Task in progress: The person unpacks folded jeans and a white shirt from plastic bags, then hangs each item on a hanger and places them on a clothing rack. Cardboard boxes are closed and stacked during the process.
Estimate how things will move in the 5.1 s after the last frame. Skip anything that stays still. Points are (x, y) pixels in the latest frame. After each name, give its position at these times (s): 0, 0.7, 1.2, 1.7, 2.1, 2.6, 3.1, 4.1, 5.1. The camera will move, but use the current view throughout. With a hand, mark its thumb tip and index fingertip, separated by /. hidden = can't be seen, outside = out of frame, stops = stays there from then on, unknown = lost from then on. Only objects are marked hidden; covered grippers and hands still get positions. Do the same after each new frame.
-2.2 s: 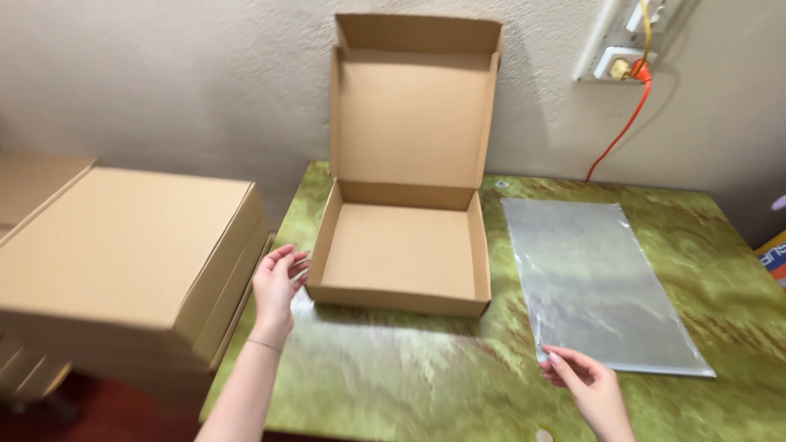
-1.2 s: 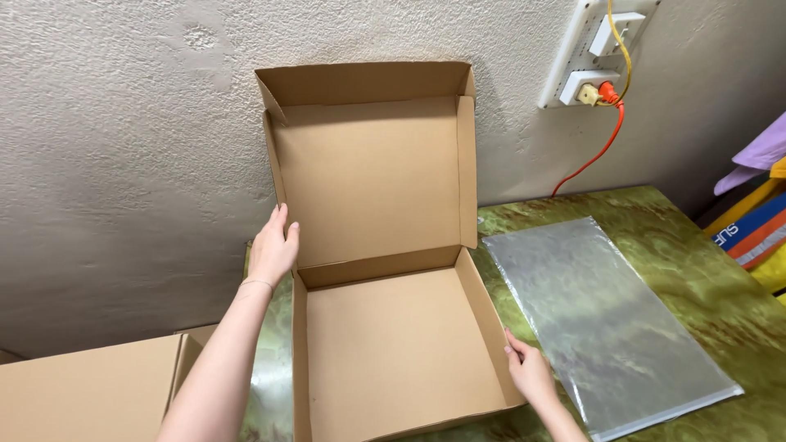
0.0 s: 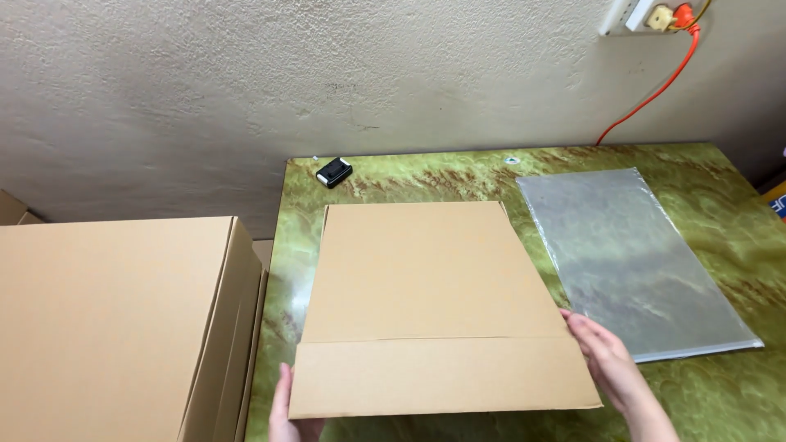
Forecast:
brown cardboard mailer box: (430, 307) (429, 308) (467, 269) (461, 269) (466, 287) (474, 312) (501, 389) (322, 339) outside
left hand: (283, 364)/(315, 356) (290, 371)/(312, 359) (264, 331)/(282, 289) (272, 306)/(280, 265) (274, 240)/(312, 206) (303, 342)/(291, 279) outside outside unknown
right hand: (573, 322)/(558, 313) (556, 340)/(546, 338) (678, 272)/(653, 265) (631, 249)/(642, 229) (668, 232)/(648, 200) (662, 302)/(662, 280) (678, 401)/(626, 380) (539, 406)/(512, 366) outside

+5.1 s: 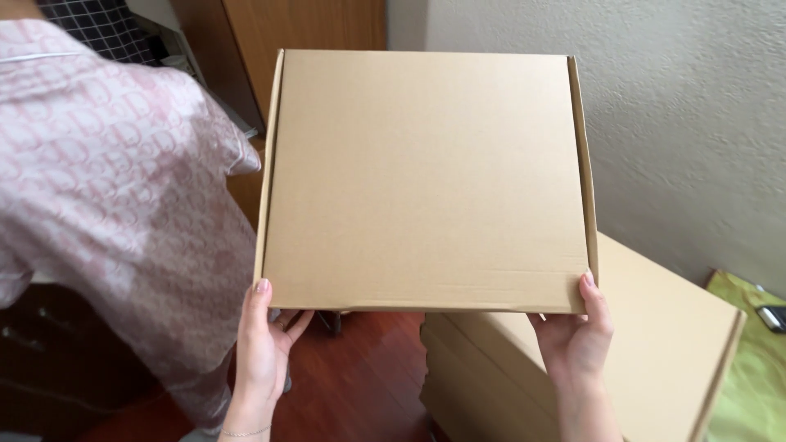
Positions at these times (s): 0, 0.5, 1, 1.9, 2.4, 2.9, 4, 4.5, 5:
brown cardboard mailer box: (425, 182) (469, 121) (540, 94) (602, 113) (583, 129) (598, 183) (581, 239) (584, 265) (573, 279)
left hand: (261, 283)/(273, 268) (343, 155)/(349, 156) (428, 90)/(433, 100) (493, 108)/(503, 109) (506, 97)/(520, 98) (535, 142)/(543, 142) (554, 207)/(543, 210) (563, 233)/(543, 235) (550, 245)/(534, 250)
right hand: (582, 279)/(578, 272) (577, 196)/(579, 199) (604, 153)/(606, 163) (622, 138)/(637, 139) (643, 147)/(646, 146) (616, 185)/(635, 218) (624, 201)/(637, 220) (624, 202)/(638, 220) (631, 197)/(642, 218)

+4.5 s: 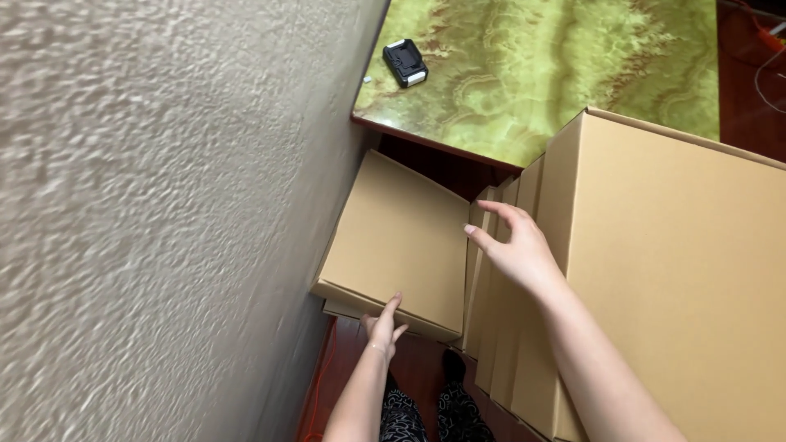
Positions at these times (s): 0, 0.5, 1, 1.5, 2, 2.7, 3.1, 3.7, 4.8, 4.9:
left hand: (404, 291)/(369, 314) (391, 298)/(377, 312) (382, 317)/(361, 327) (387, 326)/(380, 292) (410, 291)/(395, 260) (362, 248)/(351, 217) (590, 312)/(566, 267) outside outside outside
right hand: (469, 228)/(479, 202) (465, 221)/(475, 197) (462, 220)/(471, 195) (460, 217)/(469, 189) (460, 222)/(469, 192) (631, 261)/(627, 217) outside outside outside outside

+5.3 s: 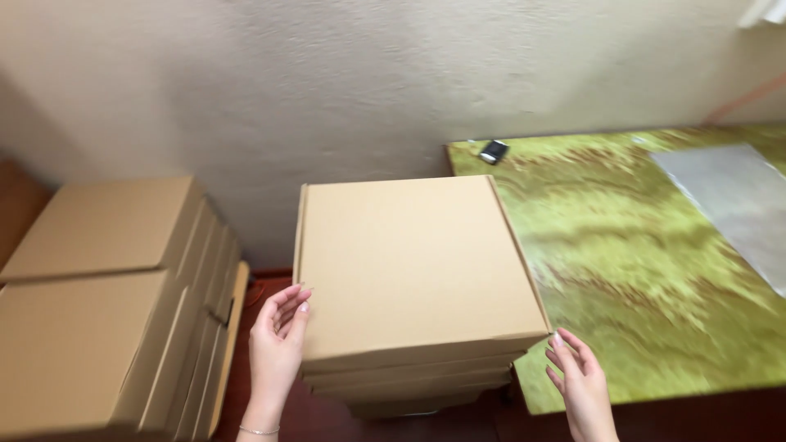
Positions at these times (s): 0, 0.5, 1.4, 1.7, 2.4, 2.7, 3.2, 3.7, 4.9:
brown cardboard mailer box: (415, 268) (412, 265) (463, 294) (547, 293) (672, 290) (659, 253) (633, 227) (622, 237) (596, 185)
left hand: (304, 307)/(300, 289) (289, 337)/(292, 332) (343, 356)/(332, 344) (439, 319)/(429, 313) (588, 307)/(564, 309) (586, 275)/(564, 284) (573, 264)/(552, 269) (586, 275)/(554, 301) (594, 119)/(576, 118)
right hand: (556, 342)/(557, 330) (542, 323)/(530, 320) (617, 350)/(607, 344) (712, 383)/(696, 375) outside outside (760, 244)/(746, 260) (740, 241)/(727, 246) (726, 257)/(713, 242)

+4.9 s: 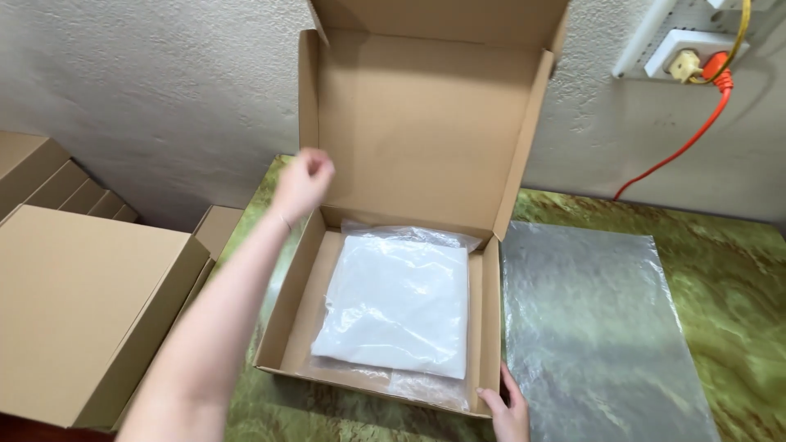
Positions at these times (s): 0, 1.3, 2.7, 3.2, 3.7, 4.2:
brown cardboard mailer box: (403, 246) (357, 256) stops
folded white shirt: (395, 304) (442, 277) (627, 340) (625, 340) (593, 288) (593, 286)
clear plastic zip bag: (395, 313) (440, 283) (625, 349) (620, 345) (591, 294) (612, 300)
left hand: (328, 169)/(325, 163) (346, 291)/(345, 292) (538, 309)/(533, 324) (582, 342)/(548, 340) (571, 294)/(527, 287) (550, 301)/(553, 294)
right hand: (482, 388)/(499, 361) (484, 280)/(491, 263) (652, 413)/(660, 377) (691, 364)/(697, 357) (647, 316)/(662, 312) (725, 348)/(724, 339)

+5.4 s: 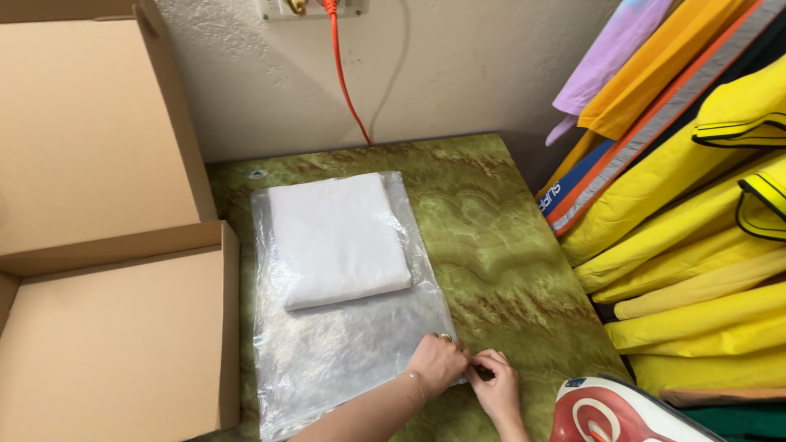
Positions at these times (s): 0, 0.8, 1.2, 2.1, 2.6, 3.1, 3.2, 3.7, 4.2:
folded white shirt: (338, 239) (338, 239) (338, 239) (338, 239) (338, 239) (331, 237) (330, 237) (342, 256) (392, 409)
left hand: (456, 359)/(456, 363) (381, 368)/(375, 369) (292, 377)/(282, 380) (322, 396)/(319, 388) (300, 377)/(291, 383) (306, 314)/(303, 298) (311, 276)/(307, 262) (329, 214)/(312, 199) (325, 247)/(315, 194)
right hand: (465, 364)/(467, 367) (464, 361)/(460, 357) (465, 359)/(462, 355) (467, 357)/(465, 351) (341, 385)/(329, 366) (344, 276)/(352, 291) (342, 281)/(349, 287) (350, 302)/(370, 306) outside

